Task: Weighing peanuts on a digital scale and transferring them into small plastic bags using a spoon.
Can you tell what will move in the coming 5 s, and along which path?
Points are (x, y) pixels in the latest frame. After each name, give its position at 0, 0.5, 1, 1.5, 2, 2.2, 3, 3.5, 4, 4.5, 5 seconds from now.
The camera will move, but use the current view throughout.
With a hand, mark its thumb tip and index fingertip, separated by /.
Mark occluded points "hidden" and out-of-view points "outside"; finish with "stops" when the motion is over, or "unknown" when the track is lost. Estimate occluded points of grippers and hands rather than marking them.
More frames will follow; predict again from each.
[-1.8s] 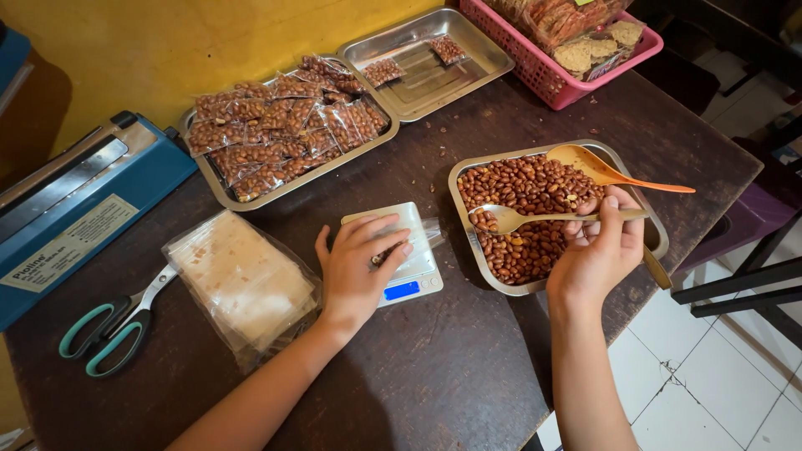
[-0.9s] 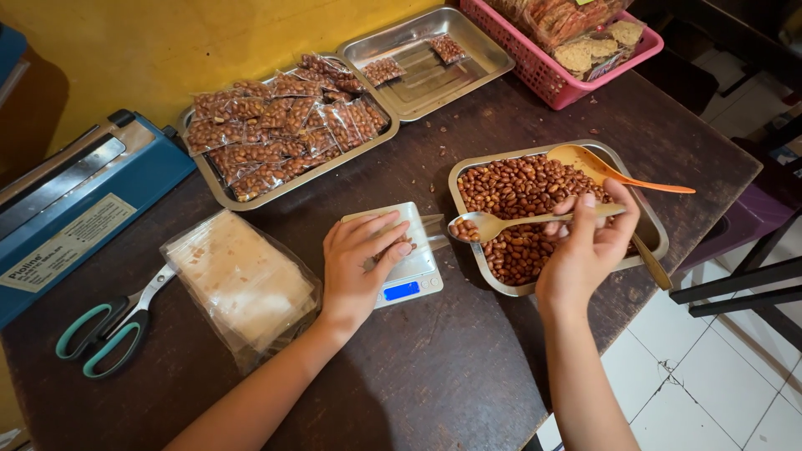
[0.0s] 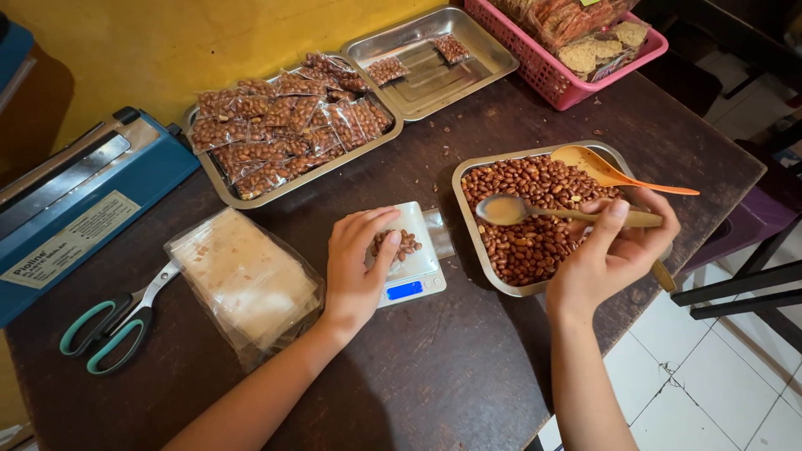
long metal spoon: (564, 214) (556, 211) (564, 213) (551, 210) (568, 212) (571, 211) (494, 222) (547, 217) (570, 211) (554, 213) (559, 214)
left hand: (394, 235)/(400, 214) (387, 233)/(398, 220) (386, 233)/(398, 229) (415, 246)/(409, 229) (408, 242)/(411, 228) (405, 239)/(409, 225) (407, 244)/(408, 227) (402, 240)/(404, 217) (390, 233)/(398, 215) (390, 235)/(399, 219) (389, 234)/(400, 221)
right hand: (625, 202)/(636, 199) (598, 194)/(607, 185) (622, 204)/(628, 199) (598, 195)/(608, 186) (622, 204)/(636, 197) (632, 207)/(646, 200) (539, 203)/(551, 186) (610, 203)/(617, 202) (626, 204)/(635, 202) (595, 197)/(603, 188) (608, 196)/(615, 189)

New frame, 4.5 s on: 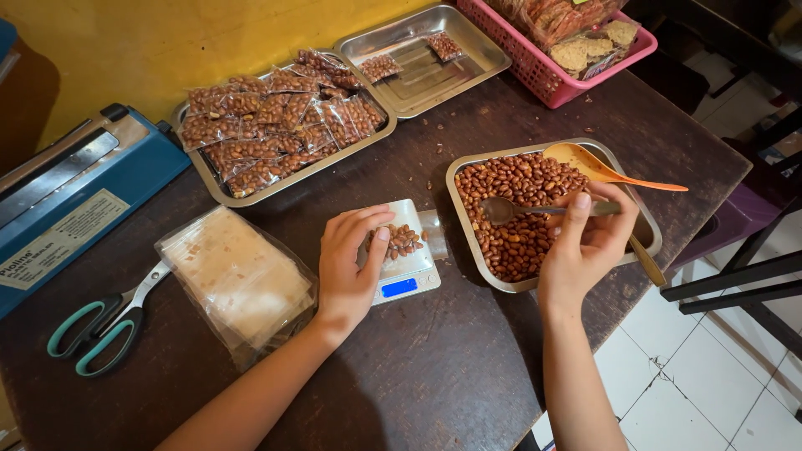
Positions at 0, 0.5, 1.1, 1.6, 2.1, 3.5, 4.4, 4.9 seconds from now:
long metal spoon: (548, 209) (553, 211) (559, 211) (566, 211) (553, 212) (547, 217) (549, 217) (553, 221)
left hand: (385, 232)/(394, 216) (384, 231)/(395, 218) (384, 232)/(395, 220) (381, 230)/(394, 219) (378, 230)/(387, 231) (403, 236)/(405, 227) (377, 227)/(387, 225) (402, 244)/(405, 235)
right hand: (588, 194)/(596, 184) (600, 192)/(607, 186) (611, 199)/(619, 194) (624, 206)/(630, 203) (611, 201)/(617, 197) (611, 202)/(619, 193) (612, 203)/(616, 198) (623, 207)/(626, 201)

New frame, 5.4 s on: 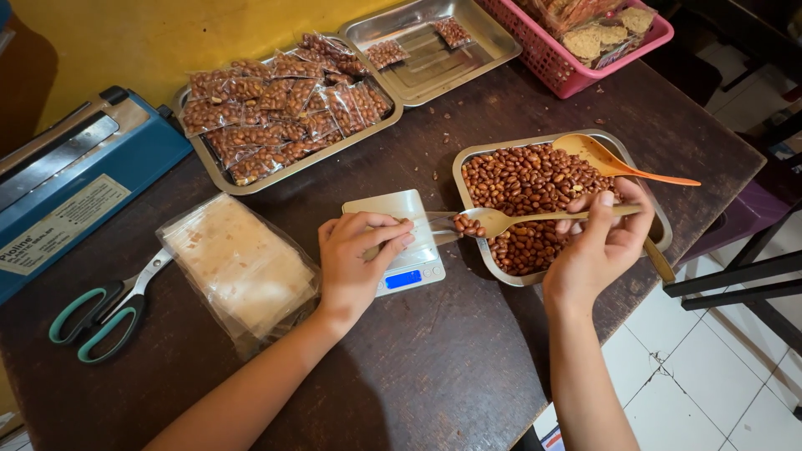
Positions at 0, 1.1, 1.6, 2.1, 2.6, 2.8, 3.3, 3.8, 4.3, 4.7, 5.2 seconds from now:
long metal spoon: (545, 217) (542, 221) (546, 220) (545, 218) (537, 172) (552, 181) (568, 186) (574, 186) (556, 184) (556, 184) (574, 174)
left hand: (409, 238)/(410, 227) (408, 233)/(405, 222) (384, 218)/(394, 221) (373, 216)/(385, 223) stops
right hand: (609, 195)/(617, 188) (611, 212)/(626, 206) (617, 213)/(629, 207) (616, 210)/(627, 203) (606, 136)/(611, 120) (624, 152)/(627, 140) (647, 159)/(646, 151) (644, 157)/(645, 147) (615, 151)/(615, 142) (615, 152)/(613, 145) (614, 171)/(614, 163)

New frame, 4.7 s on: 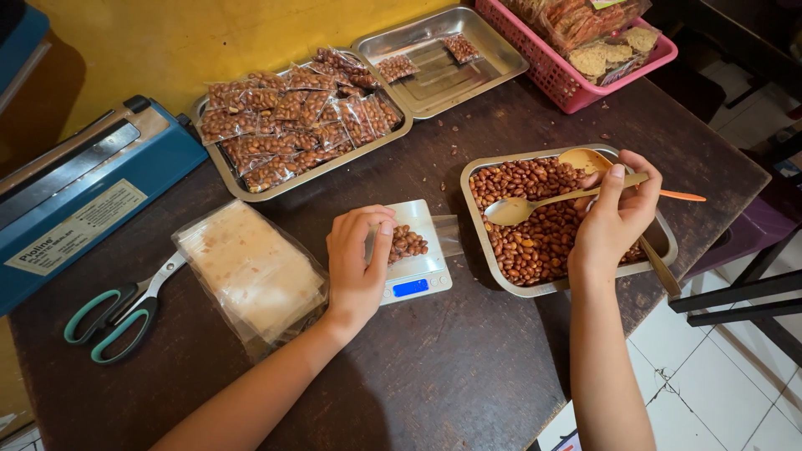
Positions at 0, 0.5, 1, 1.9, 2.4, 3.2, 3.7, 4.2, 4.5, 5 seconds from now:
long metal spoon: (564, 197) (583, 188) (563, 191) (526, 198) stops
left hand: (385, 226)/(396, 228) (386, 225)/(398, 227) (387, 226)/(398, 229) (431, 272)/(405, 210) (427, 258)/(404, 210) (429, 253)/(418, 226) stops
right hand: (622, 166)/(620, 160) (621, 185)/(622, 178) (494, 212)/(482, 198) (490, 220)/(484, 194) (489, 223)/(486, 193) (442, 245)/(444, 213) (445, 235)/(443, 225) (442, 234)/(448, 221) (444, 234)/(443, 225) (459, 221)/(451, 220)

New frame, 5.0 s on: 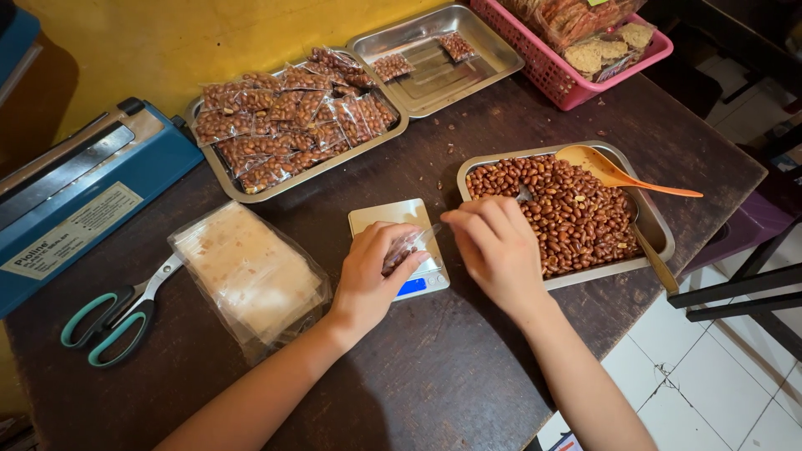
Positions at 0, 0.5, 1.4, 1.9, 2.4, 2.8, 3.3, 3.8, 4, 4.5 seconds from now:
small clear plastic bag of peanuts: (407, 247) (407, 247) (406, 256) (419, 256) (420, 267) (414, 257) (417, 255) (412, 249) stops
left hand: (425, 255)/(415, 229) (425, 254)/(415, 227) (430, 261)/(416, 229) (436, 272)/(412, 221) (408, 244)/(413, 236) (390, 236)/(399, 233) (440, 276)/(416, 232) (429, 259)/(405, 221) (427, 259)/(410, 226) (423, 253)/(412, 224)
right hand: (456, 220)/(448, 218) (449, 239)/(459, 218) (424, 253)/(430, 242) (451, 235)/(449, 233) (444, 250)/(446, 250) (430, 261)/(446, 260) (443, 243)/(451, 237) (430, 250)/(437, 236) (437, 243)/(440, 236) (444, 243)/(446, 239)

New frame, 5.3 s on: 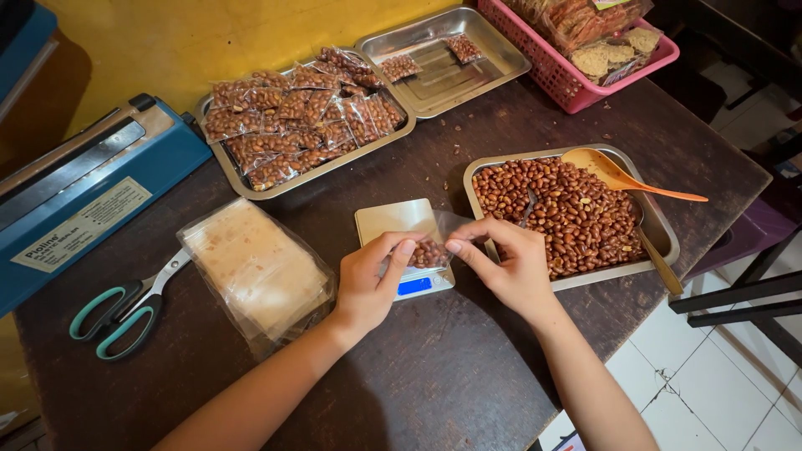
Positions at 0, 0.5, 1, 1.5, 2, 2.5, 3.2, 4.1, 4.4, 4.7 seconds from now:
small clear plastic bag of peanuts: (429, 249) (433, 252) (431, 249) (424, 252) (425, 252) (425, 265) (423, 271) (417, 259) (440, 231) (439, 240)
left hand: (406, 245)/(419, 234) (409, 243)/(424, 238) (413, 243)/(424, 239) (405, 242)/(410, 233) (409, 240)/(412, 235) (410, 244)/(417, 243) (414, 247)/(417, 247) (391, 232)/(401, 233) (443, 263)/(422, 233) (445, 268)/(436, 233)
right hand: (446, 243)/(449, 236) (451, 238)/(453, 242) (453, 231)/(472, 210) (436, 254)/(438, 239) (438, 247)/(437, 243) (437, 251)/(439, 252) (430, 257)/(439, 268) (439, 254)/(454, 268) (456, 237)/(467, 249) (443, 249)/(452, 259)

